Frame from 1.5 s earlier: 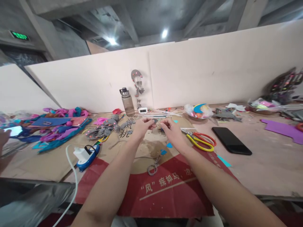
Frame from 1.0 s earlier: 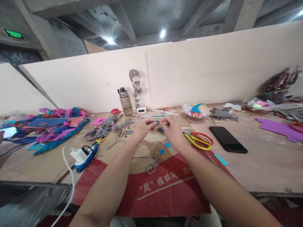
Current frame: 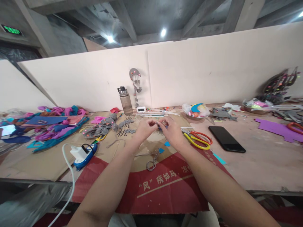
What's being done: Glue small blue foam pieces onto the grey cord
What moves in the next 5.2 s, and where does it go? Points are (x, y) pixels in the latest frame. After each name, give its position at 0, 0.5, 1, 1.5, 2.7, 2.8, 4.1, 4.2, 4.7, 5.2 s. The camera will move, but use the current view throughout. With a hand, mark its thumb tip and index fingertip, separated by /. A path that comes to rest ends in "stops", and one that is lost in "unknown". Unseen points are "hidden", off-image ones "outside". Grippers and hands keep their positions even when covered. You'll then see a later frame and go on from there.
grey cord: (152, 163) (152, 163) (147, 150) (149, 168) stops
blue hot glue gun: (160, 130) (160, 130) (160, 130) (160, 130) hidden hidden (159, 117) (160, 116) (159, 117) (168, 122)
left hand: (157, 126)/(158, 127) (147, 116)/(146, 118) (126, 111)/(125, 114) (122, 112)/(121, 113) (145, 113)/(142, 116) stops
right hand: (160, 123)/(159, 124) (157, 125)/(156, 129) (154, 127)/(152, 129) (154, 136)/(156, 142) unknown

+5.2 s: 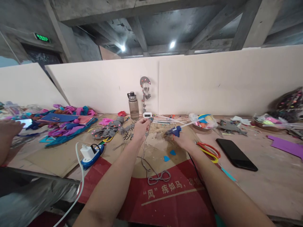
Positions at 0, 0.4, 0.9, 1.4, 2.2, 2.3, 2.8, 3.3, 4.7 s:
blue hot glue gun: (175, 131) (182, 136) hidden hidden hidden hidden hidden hidden hidden
left hand: (153, 119)/(150, 122) (158, 126)/(159, 125) (162, 127)/(162, 128) (163, 127)/(162, 129) (163, 126)/(162, 128) (163, 126)/(162, 128) (163, 126)/(162, 129) (163, 127)/(162, 130) (162, 129)/(162, 131)

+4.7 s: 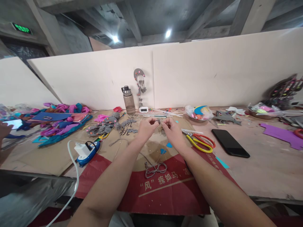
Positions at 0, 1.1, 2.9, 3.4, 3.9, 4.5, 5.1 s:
grey cord: (154, 168) (154, 168) (145, 162) stops
blue hot glue gun: hidden hidden (171, 115) (165, 116) stops
left hand: (158, 123)/(158, 125) (162, 123)/(161, 125) (144, 112)/(143, 114) (148, 114)/(147, 117) stops
right hand: (163, 123)/(163, 124) (163, 122)/(164, 125) (169, 122)/(169, 119) (163, 124)/(161, 123) (162, 125)/(160, 121) stops

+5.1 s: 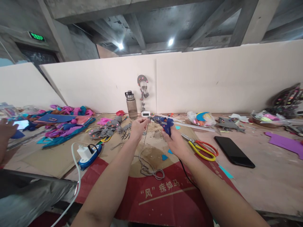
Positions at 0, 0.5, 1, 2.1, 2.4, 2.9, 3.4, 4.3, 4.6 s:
blue hot glue gun: (166, 124) (169, 132) hidden (167, 135) stops
left hand: (151, 119)/(150, 122) (150, 119)/(151, 119) (158, 127)/(160, 125) (161, 126)/(160, 127) (161, 126)/(160, 128) (162, 128)/(162, 127) (161, 132)/(163, 132) (159, 128)/(158, 130) (161, 128)/(160, 129)
right hand: (163, 131)/(162, 125) (168, 133)/(170, 135) (160, 126)/(163, 127) (164, 125)/(164, 129) (164, 126)/(165, 128) (165, 128)/(166, 130) (165, 132)/(164, 132) (164, 129)/(165, 127) (164, 128)/(162, 129)

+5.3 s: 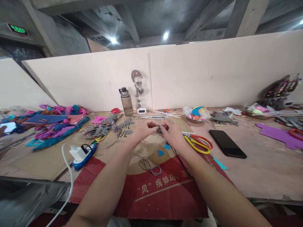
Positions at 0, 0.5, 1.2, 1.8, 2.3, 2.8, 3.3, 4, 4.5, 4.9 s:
grey cord: (147, 165) (146, 165) (136, 165) (140, 162) stops
blue hot glue gun: (160, 132) (160, 132) (160, 132) (166, 131) (165, 118) (163, 119) (162, 119) (162, 119) (164, 120) (166, 128)
left hand: (158, 129)/(158, 128) (144, 118)/(144, 118) (125, 108)/(125, 112) (142, 112)/(141, 115) (146, 115)/(145, 118) (148, 116)/(146, 119) (148, 116)/(147, 119) (148, 116)/(147, 119) (147, 115)/(146, 118) (146, 115)/(145, 117)
right hand: (161, 127)/(161, 129) (156, 129)/(152, 129) (147, 149)/(146, 149) (166, 134)/(169, 136) (163, 127)/(164, 123) (163, 128)/(162, 121) (162, 128)/(162, 120) (162, 128)/(162, 120) (163, 128)/(163, 122) (167, 131)/(170, 134)

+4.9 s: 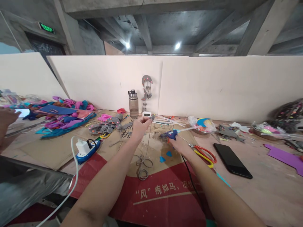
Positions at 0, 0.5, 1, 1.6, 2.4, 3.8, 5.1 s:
grey cord: (143, 165) (143, 165) (144, 165) (145, 165) (145, 165) (143, 157) (148, 156)
blue hot glue gun: (171, 135) (167, 139) (167, 139) (167, 139) (167, 139) (162, 123) hidden
left hand: (153, 119)/(151, 121) (156, 126)/(159, 125) (158, 124)/(158, 125) (160, 125)/(159, 127) (162, 129)/(161, 131) (139, 112)/(139, 116) (157, 128)/(157, 129)
right hand: (171, 138)/(173, 141) (161, 126)/(164, 127) (161, 125)/(162, 128) (162, 125)/(164, 127) (164, 129)/(164, 131) (168, 130)/(170, 124) (160, 129)/(159, 130)

